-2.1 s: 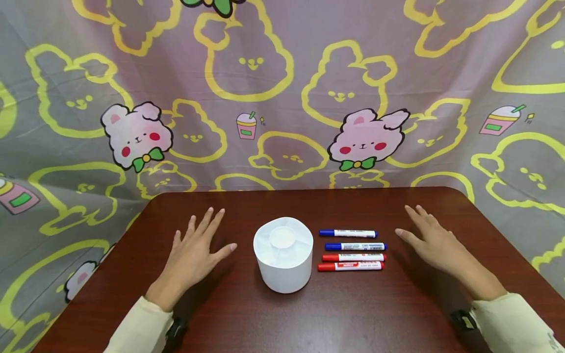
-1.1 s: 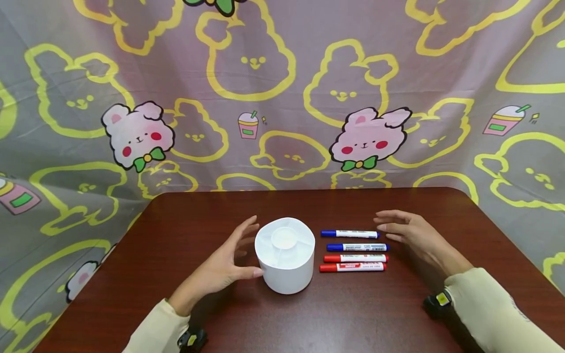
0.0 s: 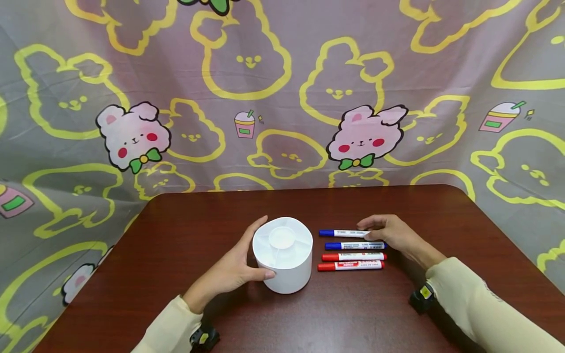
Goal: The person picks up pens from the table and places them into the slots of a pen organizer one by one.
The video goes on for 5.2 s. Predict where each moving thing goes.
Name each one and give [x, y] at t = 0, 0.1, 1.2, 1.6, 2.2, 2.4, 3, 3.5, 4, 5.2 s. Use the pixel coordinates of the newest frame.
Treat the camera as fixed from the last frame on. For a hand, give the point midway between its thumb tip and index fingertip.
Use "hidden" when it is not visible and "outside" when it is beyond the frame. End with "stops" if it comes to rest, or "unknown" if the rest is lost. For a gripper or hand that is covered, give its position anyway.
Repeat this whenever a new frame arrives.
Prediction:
blue-capped white marker: [347, 233] [347, 233] [348, 232] [348, 230] [350, 229] [351, 228] [355, 222] [355, 217] [353, 219] [344, 213]
right hand: [361, 233] [361, 234] [363, 234] [363, 230] [365, 224] [366, 222] [369, 216] [369, 210] [368, 205] [360, 191]

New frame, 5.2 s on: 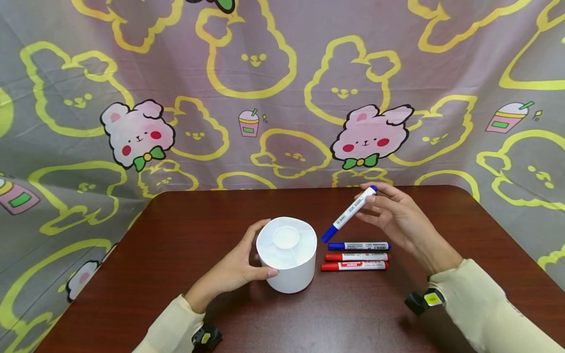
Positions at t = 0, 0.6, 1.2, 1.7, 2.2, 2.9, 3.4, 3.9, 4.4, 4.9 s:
blue-capped white marker: [350, 214] [330, 212] [317, 222] [312, 227] [309, 233] [307, 237] [308, 237] [309, 232] [305, 223] [305, 223]
right hand: [365, 191] [346, 190] [323, 198] [315, 204] [309, 209] [307, 217] [307, 221] [310, 221] [336, 219] [358, 220]

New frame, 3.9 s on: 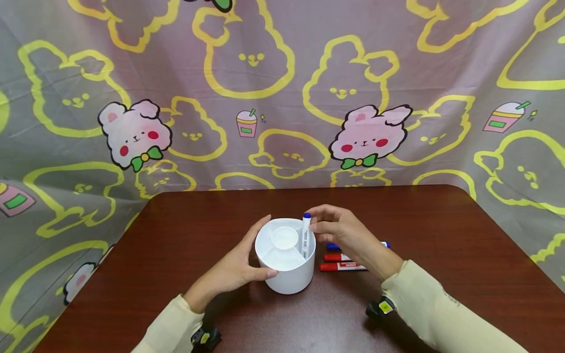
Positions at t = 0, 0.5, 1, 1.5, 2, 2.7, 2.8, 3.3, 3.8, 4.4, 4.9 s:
blue-capped white marker: [305, 236] [282, 219] stops
blue-capped white marker: [334, 246] [334, 246] [334, 246] [334, 246] [334, 246] [334, 246] [334, 246] [334, 246] [334, 246] [364, 251] [367, 251]
right hand: [308, 222] [334, 219] [356, 221] [367, 223] [377, 222] [380, 225] [380, 225] [377, 232] [375, 237] [374, 245] [375, 250]

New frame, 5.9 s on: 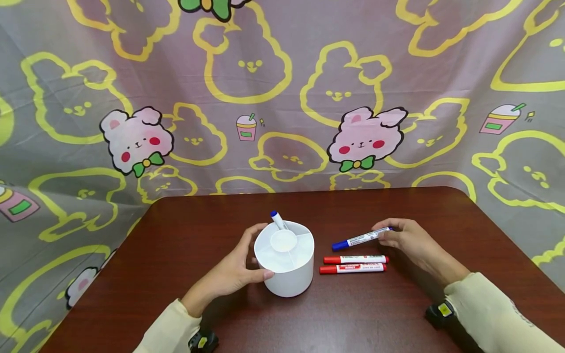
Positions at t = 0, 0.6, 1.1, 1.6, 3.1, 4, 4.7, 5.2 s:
blue-capped white marker: [362, 238] [365, 228] [362, 226] [358, 226] [326, 215] [308, 233] stops
right hand: [375, 233] [380, 220] [377, 214] [374, 209] [334, 190] [309, 215] [306, 220] [306, 223]

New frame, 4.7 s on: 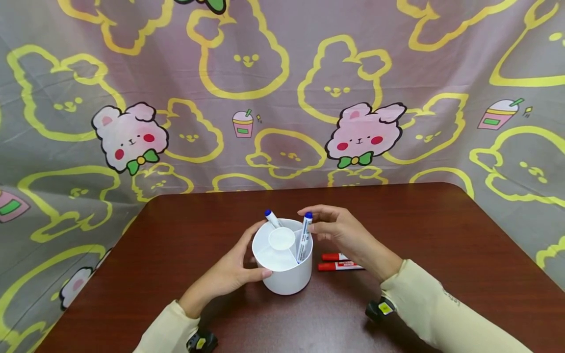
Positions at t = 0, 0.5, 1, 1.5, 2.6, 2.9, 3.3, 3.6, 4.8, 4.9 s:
red-capped white marker: [336, 257] [336, 257] [336, 257] [336, 257] [336, 257] [336, 257] [336, 257] [336, 257] [359, 251] [358, 251]
right hand: [303, 220] [303, 222] [319, 222] [350, 225] [374, 237] [376, 243] [374, 249] [373, 250] [374, 259] [374, 259]

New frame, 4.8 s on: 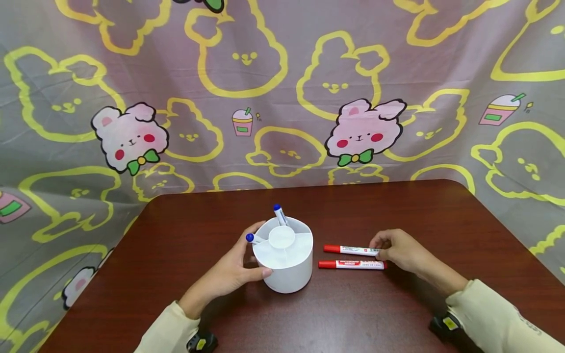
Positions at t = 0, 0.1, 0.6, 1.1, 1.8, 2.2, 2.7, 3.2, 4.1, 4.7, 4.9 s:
red-capped white marker: [355, 250] [354, 250] [354, 247] [355, 242] [359, 228] [352, 213] [335, 210] [323, 213] [305, 227] [302, 232] [302, 233]
right hand: [374, 257] [375, 257] [374, 252] [369, 238] [370, 212] [366, 194] [349, 187] [334, 191] [308, 208] [302, 218] [302, 220]

